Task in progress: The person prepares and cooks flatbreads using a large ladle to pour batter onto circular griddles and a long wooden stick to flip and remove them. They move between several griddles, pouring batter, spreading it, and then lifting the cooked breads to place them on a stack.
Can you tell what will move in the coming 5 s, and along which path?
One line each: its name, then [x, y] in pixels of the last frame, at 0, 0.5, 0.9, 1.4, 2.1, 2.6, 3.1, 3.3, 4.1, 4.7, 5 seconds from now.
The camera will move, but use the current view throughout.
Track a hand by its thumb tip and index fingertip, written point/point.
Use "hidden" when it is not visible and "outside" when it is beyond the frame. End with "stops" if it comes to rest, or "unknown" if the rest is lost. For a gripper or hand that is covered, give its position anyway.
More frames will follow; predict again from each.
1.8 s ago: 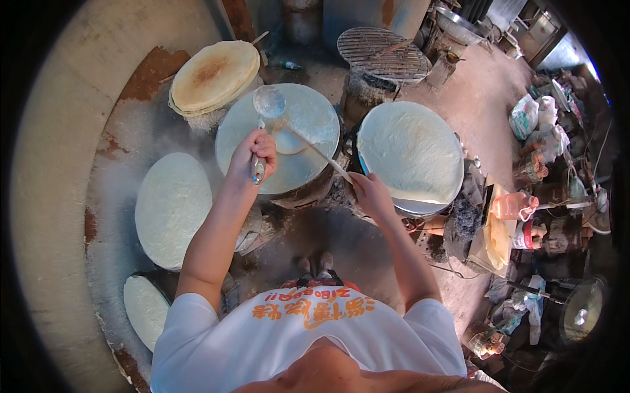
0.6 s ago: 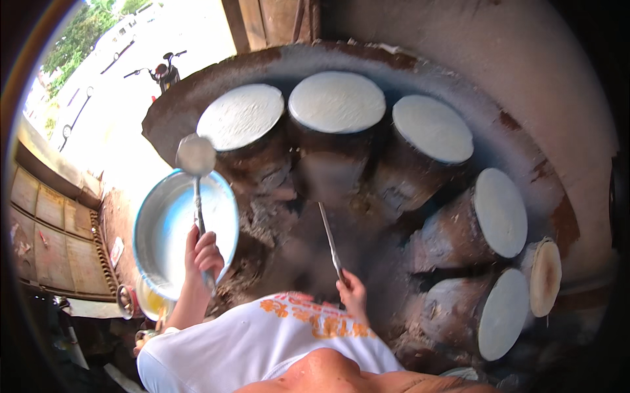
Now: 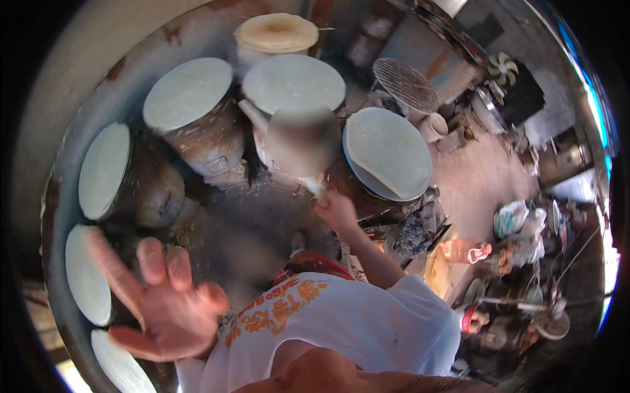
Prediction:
long flat wooden stick: [271, 138] [359, 132] [365, 119] [434, 137] [431, 118] [405, 85] [443, 96] [467, 100] [434, 86] [349, 42] [342, 34]
thin pale flatbread: [389, 152] [392, 151] [393, 146] [380, 162] [384, 157] [384, 142] [397, 125] [402, 121] [397, 76] [400, 80] [400, 80]
left hand: [118, 325]/[102, 232] [321, 92]/[323, 80] [340, 148]/[355, 143] [364, 117]/[368, 105] [371, 111]/[367, 110] [389, 107]/[393, 101] [383, 86]/[379, 84] [393, 77]/[390, 76] [373, 67]/[375, 66] [255, 48]/[259, 38] [257, 47]/[261, 37]
right hand: [316, 211]/[325, 206] [382, 187]/[385, 184] [389, 176]/[395, 174] [424, 174]/[428, 178] [431, 164]/[432, 164] [429, 151]/[434, 144] [439, 148]/[446, 142] [453, 135]/[460, 136] [423, 114]/[422, 112] [348, 69]/[344, 66] [341, 62]/[337, 59]

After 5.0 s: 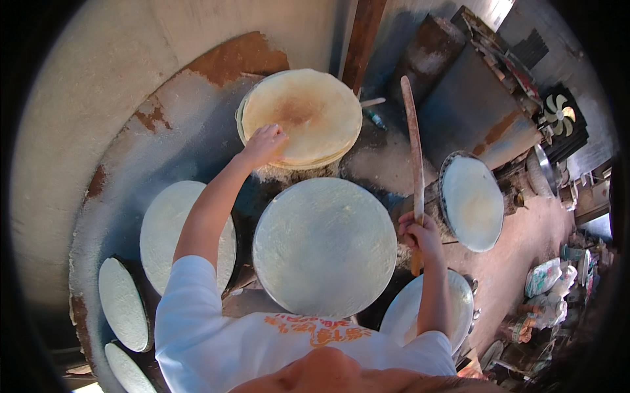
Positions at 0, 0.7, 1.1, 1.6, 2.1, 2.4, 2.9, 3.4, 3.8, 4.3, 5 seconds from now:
long flat wooden stick: [416, 167] [406, 160] [464, 114] [514, 222] [506, 235] [502, 237] [386, 297] [203, 330] outside outside outside
flatbread with browned centre: [300, 113] [302, 114] [361, 85] [476, 146] [482, 206] [479, 201] stops
left hand: [282, 157]/[286, 139] [283, 112]/[281, 106] [361, 44]/[351, 35] [524, 133]/[521, 126] [459, 237]/[467, 233] [407, 221]/[415, 213] [213, 287]/[212, 275] outside outside outside outside
right hand: [409, 230]/[403, 222] [397, 215]/[398, 215] [412, 151]/[420, 151] [502, 219]/[503, 215] [482, 237]/[479, 239] [481, 241]/[480, 243] [485, 217]/[477, 215] [263, 348]/[264, 340] outside [142, 385]/[137, 383] outside

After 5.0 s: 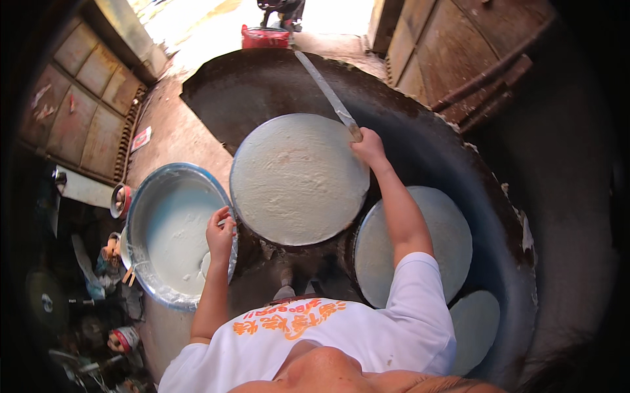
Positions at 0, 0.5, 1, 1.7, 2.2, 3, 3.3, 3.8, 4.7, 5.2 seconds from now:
long flat wooden stick: [329, 94] [309, 82] [265, 98] [489, 236] outside outside outside outside [366, 356] [404, 333]
thin pale flatbread: [299, 179] [297, 174] [292, 173] [384, 333] outside outside stops
thin pale flatbread: [418, 246] [418, 246] [418, 246] [418, 246] [418, 246] [418, 246] [418, 246] [418, 246] [399, 246] [394, 243]
left hand: [229, 217]/[227, 207] [227, 197]/[227, 191] [244, 129]/[248, 121] [317, 280]/[311, 282] outside outside outside [385, 361]/[395, 359] [347, 285]/[353, 283] [326, 258]/[338, 255]
right hand: [351, 143]/[358, 138] [348, 130]/[354, 128] [351, 161]/[354, 155] [432, 257]/[441, 265] outside outside outside outside outside [387, 391]/[393, 378]

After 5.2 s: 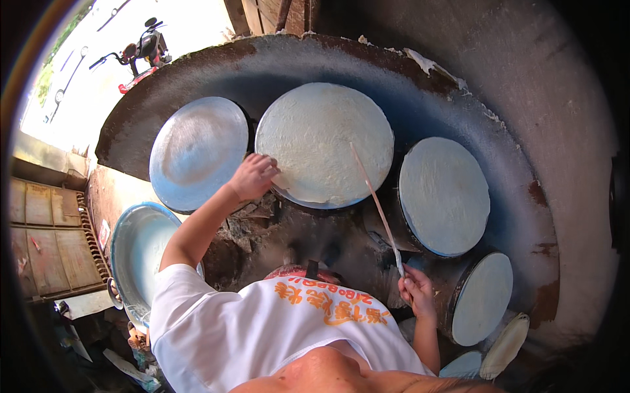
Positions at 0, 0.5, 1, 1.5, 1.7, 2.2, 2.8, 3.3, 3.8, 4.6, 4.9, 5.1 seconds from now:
long flat wooden stick: [382, 214] [390, 189] [413, 155] [416, 74] [420, 63] [486, 115] outside outside outside outside outside outside
thin pale flatbread: [325, 144] [329, 146] [331, 146] [356, 137] [378, 141] [398, 169] [470, 365] outside outside stops
left hand: [272, 181]/[279, 173] [274, 151]/[280, 149] [276, 110]/[265, 91] [304, 112]/[300, 79] [321, 140]/[322, 109] [320, 202]/[325, 190] [489, 369]/[500, 373] outside outside outside outside outside
right hand: [405, 281]/[403, 266] [404, 264]/[401, 250] [420, 237]/[418, 222] [410, 138]/[413, 139] [406, 104]/[417, 100] [453, 137]/[468, 144] [471, 390]/outside outside outside outside outside outside

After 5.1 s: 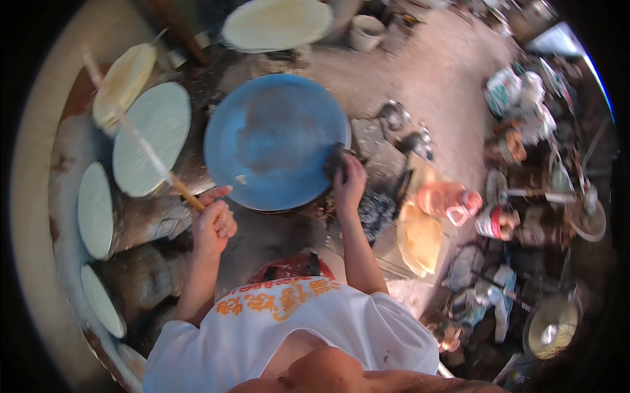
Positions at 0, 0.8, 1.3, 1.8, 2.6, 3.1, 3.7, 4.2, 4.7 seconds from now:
long flat wooden stick: [141, 140] [105, 236] [119, 204] [140, 175] outside outside outside outside outside
dark wiping rag: [336, 160] [245, 194] [337, 149] [343, 163] [139, 356] [129, 354] outside outside outside
left hand: [221, 205]/[228, 192] [176, 251]/[176, 239] [199, 243]/[200, 232] [224, 257]/[226, 243] outside outside outside outside outside
right hand: [350, 168]/[358, 156] [252, 211]/[248, 210] [351, 153]/[347, 141] [344, 166]/[346, 158] [136, 354]/[133, 355] [126, 352]/[127, 352] outside outside outside

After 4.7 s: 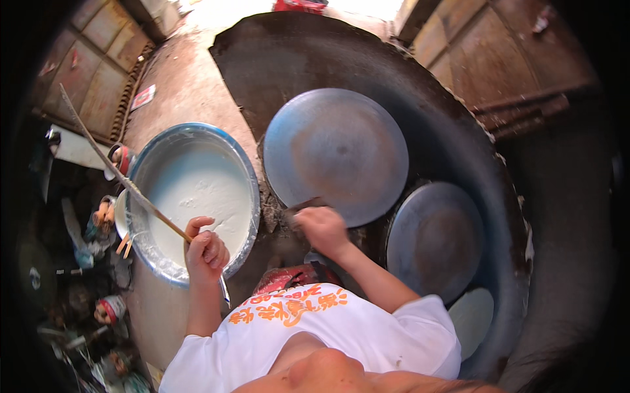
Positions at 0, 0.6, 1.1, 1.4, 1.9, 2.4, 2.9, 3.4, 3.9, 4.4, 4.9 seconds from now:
metal ladle: [222, 285] hidden hidden hidden [202, 230] [177, 215] [209, 205] [68, 170] [103, 188] [170, 177] [465, 280]
long flat wooden stick: [120, 177] [380, 314] outside outside [284, 303] [214, 220] [217, 221] [120, 213] [161, 217] [269, 228] [423, 299]
dark wiping rag: [303, 209] [313, 360] outside hidden hidden hidden hidden hidden hidden hidden hidden
left hand: [206, 234]/[208, 221] [311, 336]/[325, 335] outside outside [221, 242]/[208, 218] [177, 230]/[179, 215] [213, 209]/[212, 207] [65, 175]/[68, 204] [102, 189]/[95, 208] [180, 195]/[163, 216] [456, 260]/[442, 261]
right hand: [307, 224]/[303, 222] [312, 363]/[318, 363] outside outside [291, 351]/[297, 339] [245, 244]/[240, 231] [236, 256]/[234, 239] [147, 263]/[142, 228] [188, 268]/[183, 246] [259, 284]/[276, 252] [386, 308]/[400, 304]

